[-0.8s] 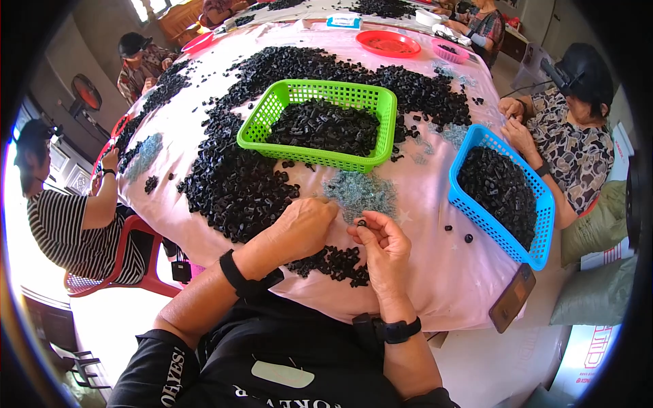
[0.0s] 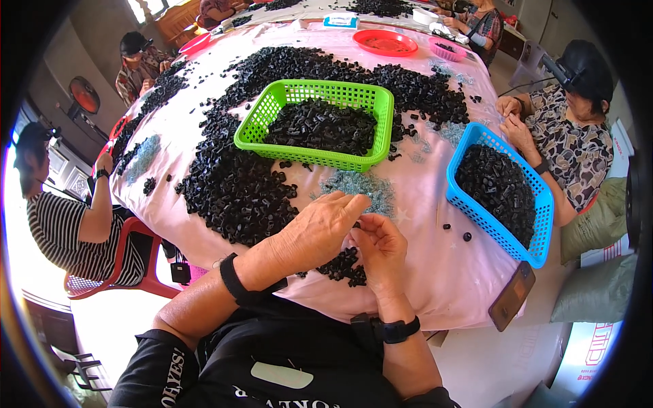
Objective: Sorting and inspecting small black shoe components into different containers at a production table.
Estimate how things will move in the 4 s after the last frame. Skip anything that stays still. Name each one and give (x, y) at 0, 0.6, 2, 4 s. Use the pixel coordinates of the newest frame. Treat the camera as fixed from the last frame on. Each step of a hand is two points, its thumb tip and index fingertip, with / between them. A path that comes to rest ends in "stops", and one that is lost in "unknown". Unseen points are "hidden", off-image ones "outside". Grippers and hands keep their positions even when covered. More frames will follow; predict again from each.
left hand: (346, 226)/(363, 206) (355, 229)/(370, 206) (356, 237)/(363, 213) (304, 224)/(302, 225)
right hand: (354, 230)/(358, 217) (360, 226)/(361, 211) (363, 224)/(367, 210) (386, 217)/(377, 214)

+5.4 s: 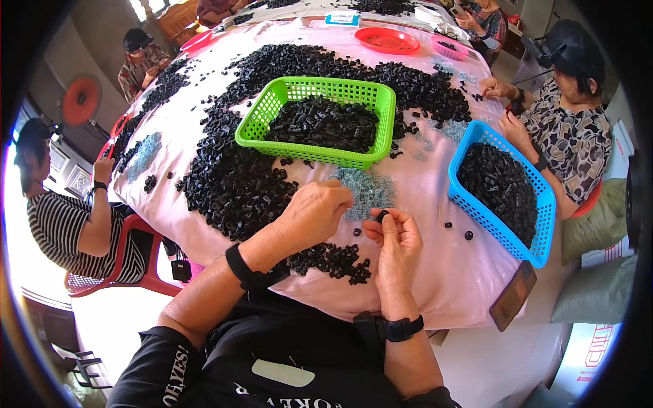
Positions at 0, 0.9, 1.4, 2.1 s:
left hand: (344, 205)/(346, 204) (333, 216)/(336, 208) (333, 212)/(338, 204) (347, 208)/(351, 202)
right hand: (386, 214)/(382, 209) (376, 217)/(376, 207) (373, 217)/(373, 209) (370, 218)/(370, 207)

